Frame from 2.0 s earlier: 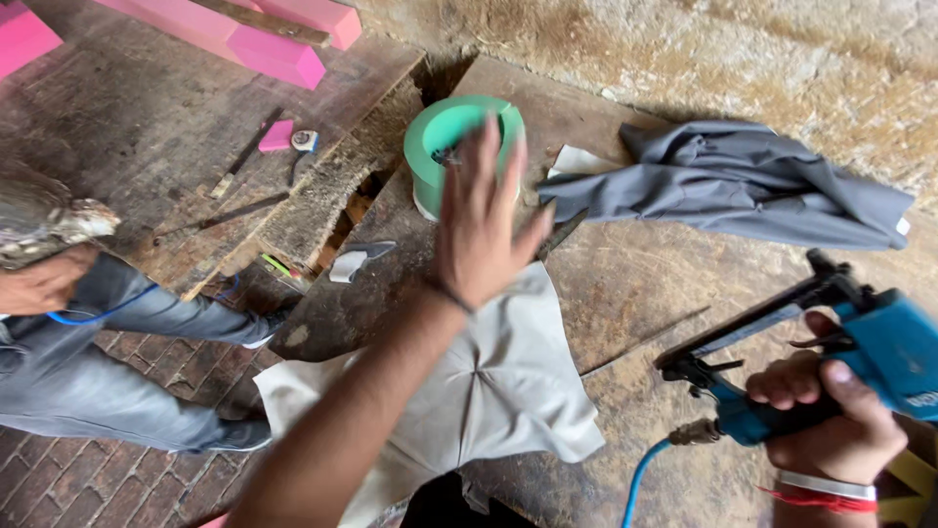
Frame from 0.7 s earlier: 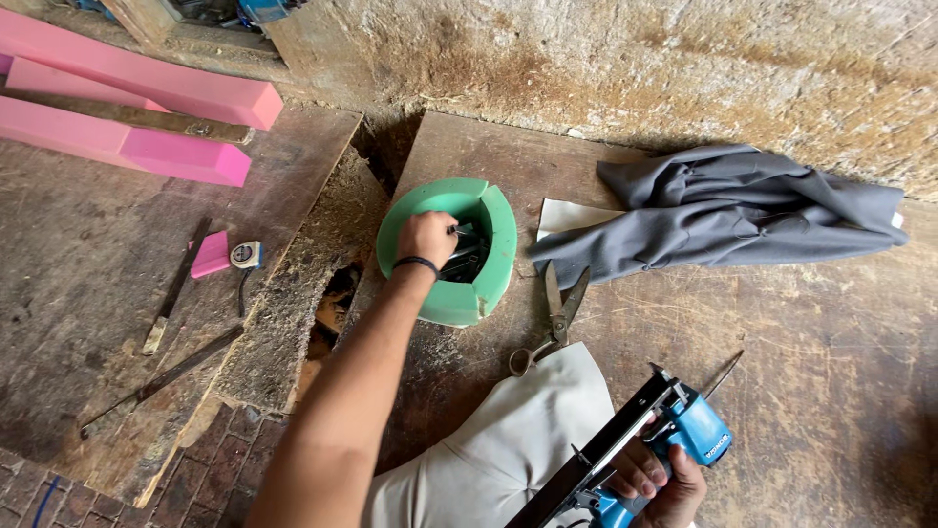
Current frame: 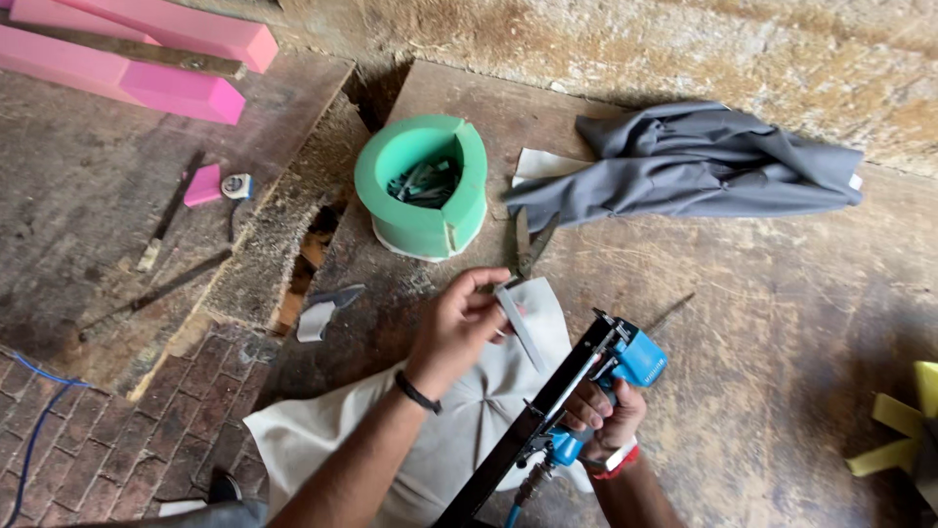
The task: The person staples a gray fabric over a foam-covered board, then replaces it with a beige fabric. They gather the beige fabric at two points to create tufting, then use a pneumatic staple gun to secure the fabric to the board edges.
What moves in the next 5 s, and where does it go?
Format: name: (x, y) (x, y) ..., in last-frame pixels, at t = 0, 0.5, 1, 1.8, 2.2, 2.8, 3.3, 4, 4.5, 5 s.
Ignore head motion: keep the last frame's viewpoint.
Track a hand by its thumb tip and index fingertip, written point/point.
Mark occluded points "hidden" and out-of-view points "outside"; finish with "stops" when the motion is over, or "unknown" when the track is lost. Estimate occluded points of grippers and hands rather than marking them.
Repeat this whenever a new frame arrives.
blue pneumatic staple gun: (589, 389) (615, 423) (582, 431) (680, 439) (675, 452) stops
beige tufted upholstered board: (410, 418) (410, 418) (410, 418) (433, 421) (442, 459) (457, 396) (465, 363) (401, 389) (401, 396) (411, 399)
left hand: (501, 298)/(501, 274) (558, 429)/(560, 405) (523, 445)/(549, 457) (431, 525)/(431, 462) outside/(425, 486) (462, 428)/(443, 353) (461, 399)/(454, 311) (410, 291)/(426, 278) (425, 304)/(410, 267) (438, 312)/(422, 265)
right hand: (624, 382)/(598, 366) (654, 425)/(622, 407) (610, 434)/(580, 413) (645, 457)/(678, 417) (616, 439)/(614, 421) (518, 336)/(498, 327) (519, 291)/(508, 271) (452, 296)/(446, 282) (473, 339)/(470, 352) (649, 484)/(689, 425)

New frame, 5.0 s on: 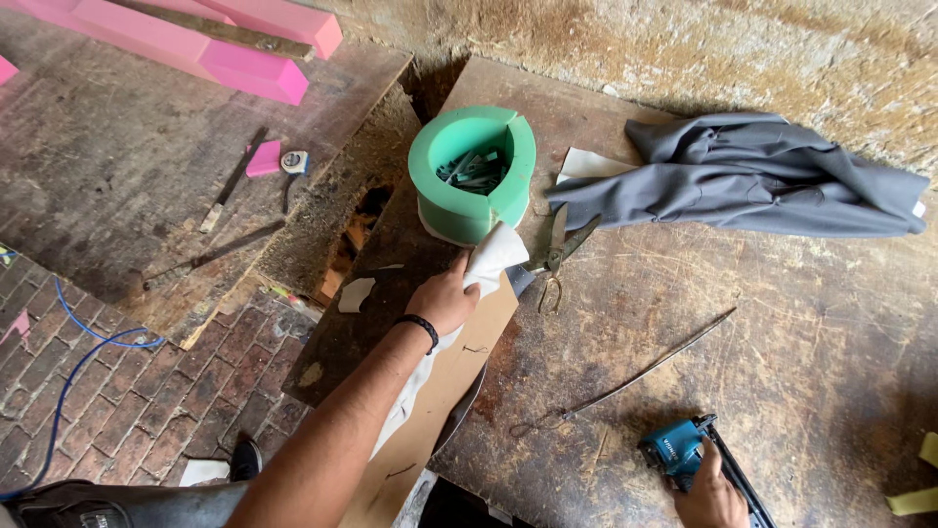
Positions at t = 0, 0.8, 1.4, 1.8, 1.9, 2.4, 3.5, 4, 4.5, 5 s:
blue pneumatic staple gun: (701, 463) (530, 300) (649, 380) (677, 421) (685, 441) stops
beige tufted upholstered board: (440, 374) (438, 370) (434, 381) (367, 421) (370, 415) (423, 368) (432, 385) stops
left hand: (476, 290)/(464, 245) (473, 296)/(462, 241) (436, 414)/(418, 342) (394, 438)/(373, 376) (418, 406)/(396, 351) (413, 452)/(407, 422) (430, 458)/(435, 450) (426, 450)/(437, 434) (427, 451)/(427, 451) (470, 505)/(477, 494)
right hand: (670, 491)/(717, 436) (526, 324)/(536, 308) (632, 404)/(657, 368) (625, 427)/(639, 395) (599, 435)/(606, 407) outside/(496, 523) (479, 493)/(472, 480) (444, 478)/(440, 463) (478, 488)/(483, 487) (492, 508)/(493, 494)

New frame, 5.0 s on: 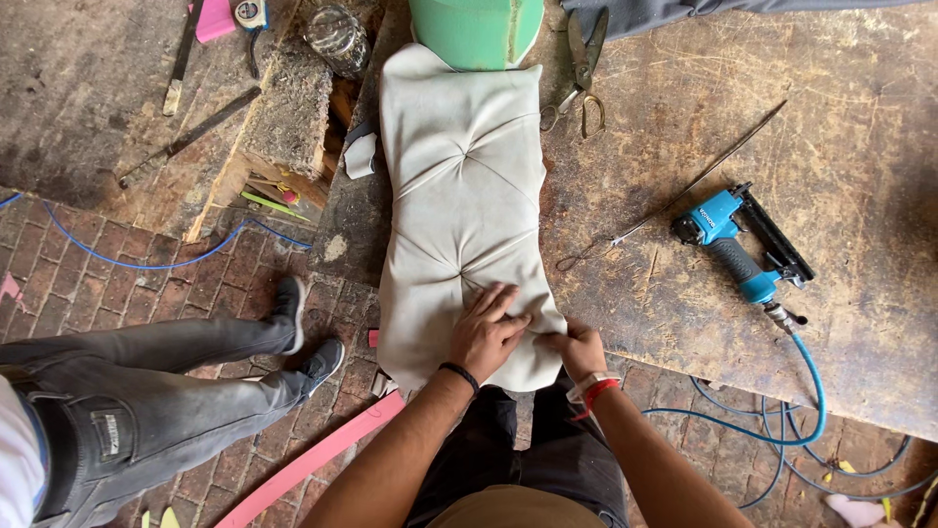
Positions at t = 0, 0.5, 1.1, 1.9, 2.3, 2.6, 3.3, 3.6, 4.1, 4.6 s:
blue pneumatic staple gun: (742, 242) (742, 242) (742, 242) (742, 242) (742, 242) (708, 203) (467, 281) (461, 280) (596, 195) (642, 223)
beige tufted upholstered board: (466, 217) (465, 213) (436, 194) (343, 182) (367, 164) (382, 153) (371, 136) (372, 132) (393, 138) (428, 146)
left hand: (523, 330)/(529, 318) (489, 363)/(522, 317) (472, 338)/(408, 291) (355, 312)/(324, 274) (406, 298)/(340, 260) (415, 295)/(347, 256) (407, 298)/(341, 252) (405, 304)/(336, 258) (441, 290)/(373, 250) (494, 307)/(417, 255)
right hand: (543, 334)/(541, 323) (546, 338)/(565, 335) (484, 315)/(468, 316) (384, 325)/(377, 330) (550, 253)/(551, 242) (690, 223)/(718, 198) (497, 308)/(476, 274) (489, 310)/(461, 280) (586, 232)/(587, 181) (506, 200)/(473, 173)

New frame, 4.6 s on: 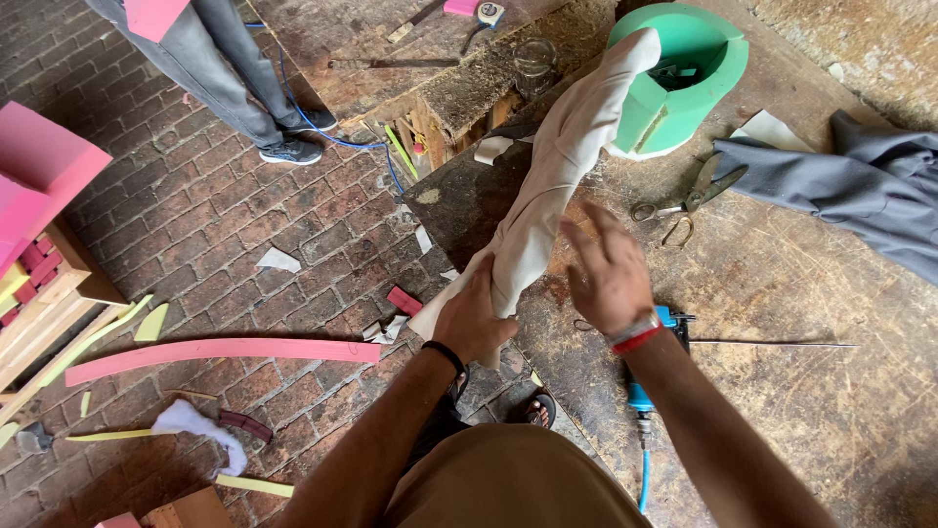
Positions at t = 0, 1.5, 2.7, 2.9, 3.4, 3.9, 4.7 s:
beige tufted upholstered board: (545, 191) (477, 178) (465, 268) (467, 261) (471, 278) (467, 285) (464, 281)
left hand: (510, 327)/(484, 256) outside (461, 318)/(483, 280) (462, 321)/(479, 276) (517, 292)/(532, 273) (515, 289)/(521, 284) (539, 345)/(575, 323)
right hand: (572, 262)/(562, 227) (446, 224)/(436, 217) (606, 285)/(609, 279) (593, 283)/(601, 283) (558, 330)/(568, 322) (582, 341)/(593, 337) (572, 334)/(583, 341)

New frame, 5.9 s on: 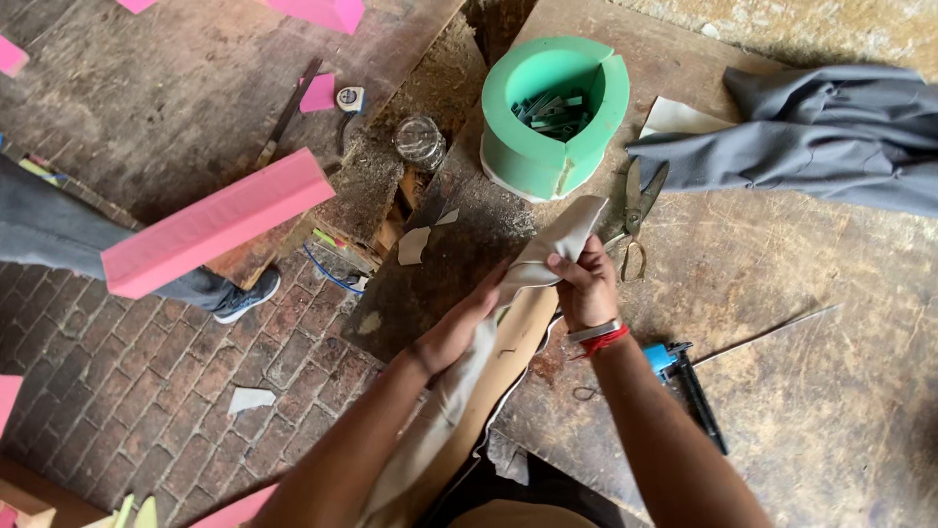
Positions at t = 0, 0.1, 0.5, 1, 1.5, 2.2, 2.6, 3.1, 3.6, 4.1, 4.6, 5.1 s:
blue pneumatic staple gun: (680, 381) (680, 381) (680, 381) (680, 381) (680, 381) (680, 381) (670, 371) (596, 310) (602, 299) (677, 384) (664, 415) (664, 415)
beige tufted upholstered board: (491, 359) (492, 355) (517, 355) (497, 357) (478, 347) (474, 370) (473, 387) (471, 391) (468, 388) (432, 393) (482, 331) (481, 334)
left hand: (492, 294)/(509, 259) (525, 267)/(540, 236) (564, 286)/(568, 272) (558, 302)/(568, 242) (503, 237)/(524, 259) (527, 272)/(518, 237) (538, 281)/(530, 227) (529, 285)/(527, 229) (536, 287)/(524, 219) (460, 306)/(446, 258) (536, 272)/(491, 221) (449, 408)/(469, 400)
right hand: (555, 258)/(563, 232) (560, 262)/(567, 235) (586, 272)/(583, 266) (588, 263)/(572, 260) (541, 252)/(527, 260) (583, 346)/(596, 339) (643, 391)/(671, 364) (582, 334)/(592, 322) (592, 331)/(604, 323) (643, 395)/(670, 351) (553, 451)/(540, 428) (514, 482)/(518, 461)

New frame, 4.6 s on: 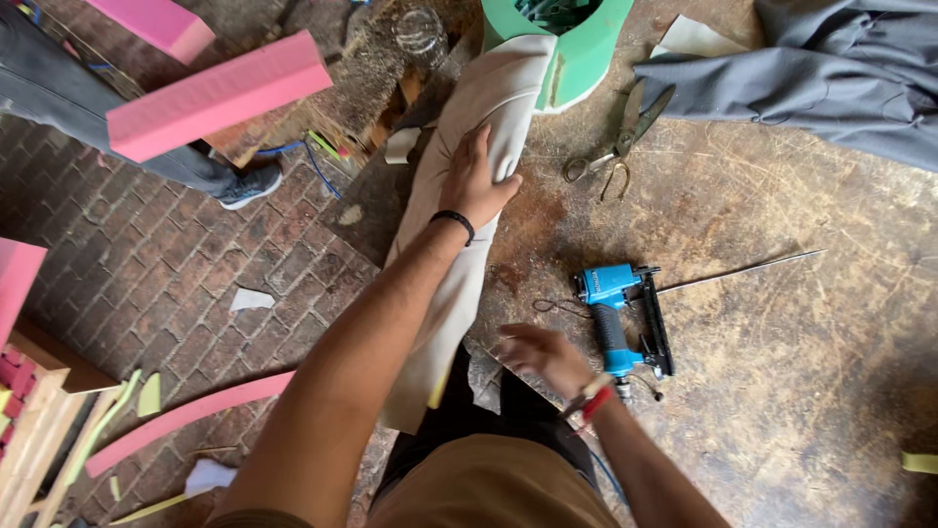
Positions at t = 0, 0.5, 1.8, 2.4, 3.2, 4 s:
beige tufted upholstered board: (462, 227) (464, 240) (470, 256) (473, 256) (455, 241) (449, 240)
left hand: (522, 174)/(484, 116) (424, 305)/(444, 299) (454, 324)/(457, 319) (410, 396)/(406, 356) (387, 353)/(385, 335) (412, 316)/(427, 304)
right hand: (511, 345)/(505, 330) (475, 378)/(484, 365) (514, 374)/(502, 377) (501, 378)/(494, 379) (477, 356)/(465, 351) (470, 355)/(460, 346)

